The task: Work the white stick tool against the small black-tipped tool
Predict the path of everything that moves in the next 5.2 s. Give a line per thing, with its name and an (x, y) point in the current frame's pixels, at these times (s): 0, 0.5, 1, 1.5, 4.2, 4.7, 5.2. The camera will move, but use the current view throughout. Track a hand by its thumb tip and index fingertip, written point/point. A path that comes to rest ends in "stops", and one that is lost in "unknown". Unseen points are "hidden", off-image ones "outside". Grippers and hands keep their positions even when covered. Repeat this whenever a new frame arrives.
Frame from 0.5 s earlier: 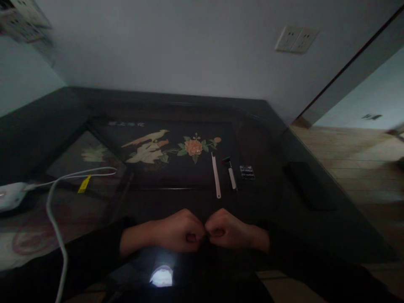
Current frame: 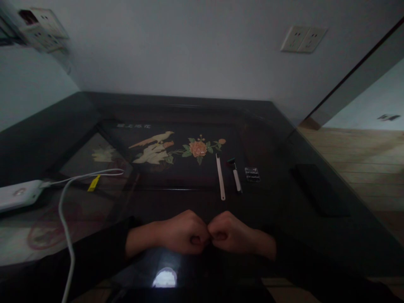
right hand: (217, 240)/(225, 238) (216, 240)/(223, 238) (216, 237)/(224, 236) (216, 237)/(223, 237) (342, 202)/(342, 200) unknown

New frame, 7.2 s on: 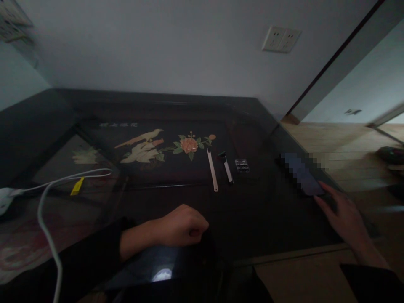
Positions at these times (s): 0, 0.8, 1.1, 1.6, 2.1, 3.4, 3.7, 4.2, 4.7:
right hand: (316, 197)/(318, 184) (313, 202)/(309, 189) (312, 202)/(306, 190) (312, 202)/(307, 190) (312, 203)/(307, 191) (318, 199)/(318, 189) stops

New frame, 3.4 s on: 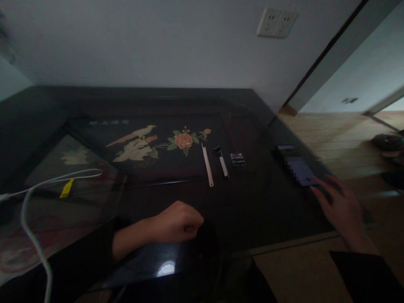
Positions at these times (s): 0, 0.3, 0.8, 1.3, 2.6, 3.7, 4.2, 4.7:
right hand: (313, 189)/(313, 179) (313, 189)/(314, 179) (312, 189)/(313, 179) (313, 189)/(313, 178) (321, 192)/(316, 187) (315, 191)/(310, 183) (314, 191)/(310, 181) (313, 189)/(312, 176)

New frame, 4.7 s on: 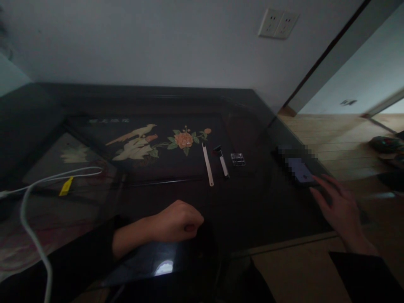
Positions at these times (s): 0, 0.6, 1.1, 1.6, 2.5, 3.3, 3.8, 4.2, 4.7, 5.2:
white stick brush: (208, 164) (208, 164) (208, 164) (208, 164) (195, 163) (169, 163) (150, 161) (148, 163) (146, 166) (145, 165)
black-headed razor: (223, 162) (223, 162) (223, 162) (223, 162) (223, 162) (223, 162) (222, 159) (213, 155) (172, 166) (170, 164)
left hand: (190, 227)/(187, 230) (191, 228)/(187, 231) (191, 227)/(187, 230) (188, 198)/(178, 206) (192, 183)/(196, 173) (172, 166)/(171, 169) (155, 167)/(155, 169) (153, 169)/(154, 168) (152, 170)/(153, 169) (150, 171)/(153, 167)
right hand: (312, 189)/(311, 177) (301, 172)/(300, 162) (286, 170)/(282, 165) (205, 171)/(207, 170) (201, 182)/(199, 180) (216, 163)/(220, 164) (223, 164)/(223, 164) (212, 165)/(211, 164) (169, 170)/(169, 164) (214, 156)/(216, 150)

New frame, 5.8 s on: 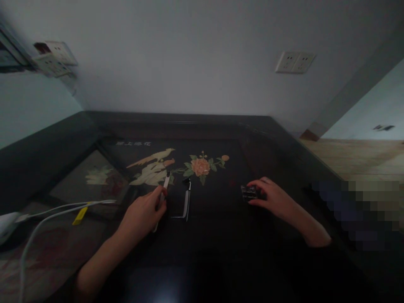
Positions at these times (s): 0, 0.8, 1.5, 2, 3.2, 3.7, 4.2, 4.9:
small clear razor cartridge case: (251, 193) (210, 196) stops
left hand: (164, 201)/(166, 197) (187, 220)/(193, 209) (185, 218)/(191, 206) (190, 222)/(196, 217) (206, 267)/(199, 262) (205, 274)/(198, 267) (208, 278)/(200, 273) (209, 275)/(201, 271)
right hand: (250, 199)/(247, 189) (213, 204)/(211, 187) (214, 203)/(211, 187) (221, 199)/(224, 196) (226, 246)/(241, 252) (229, 263)/(240, 260) stops

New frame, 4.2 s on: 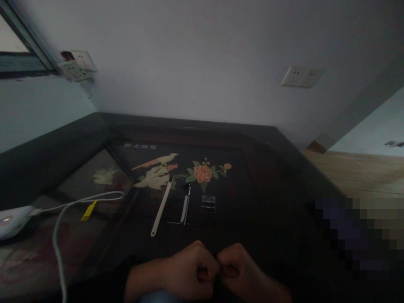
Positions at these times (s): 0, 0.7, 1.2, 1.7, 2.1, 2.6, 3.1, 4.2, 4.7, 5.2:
left hand: (203, 289)/(196, 283) (205, 286)/(197, 282) (204, 286)/(197, 282) (204, 286)/(197, 282) (204, 286)/(197, 283) (205, 284)/(197, 281) (204, 284)/(197, 282) (204, 283)/(197, 279) (206, 248)/(197, 253) (184, 198)/(180, 200)
right hand: (225, 277)/(235, 275) (224, 275)/(235, 273) (223, 275)/(235, 273) (224, 274)/(235, 274) (224, 276)/(235, 274) (224, 274)/(235, 274) (224, 274)/(234, 274) (223, 275)/(234, 273) (219, 254)/(236, 259) (214, 249)/(234, 258)

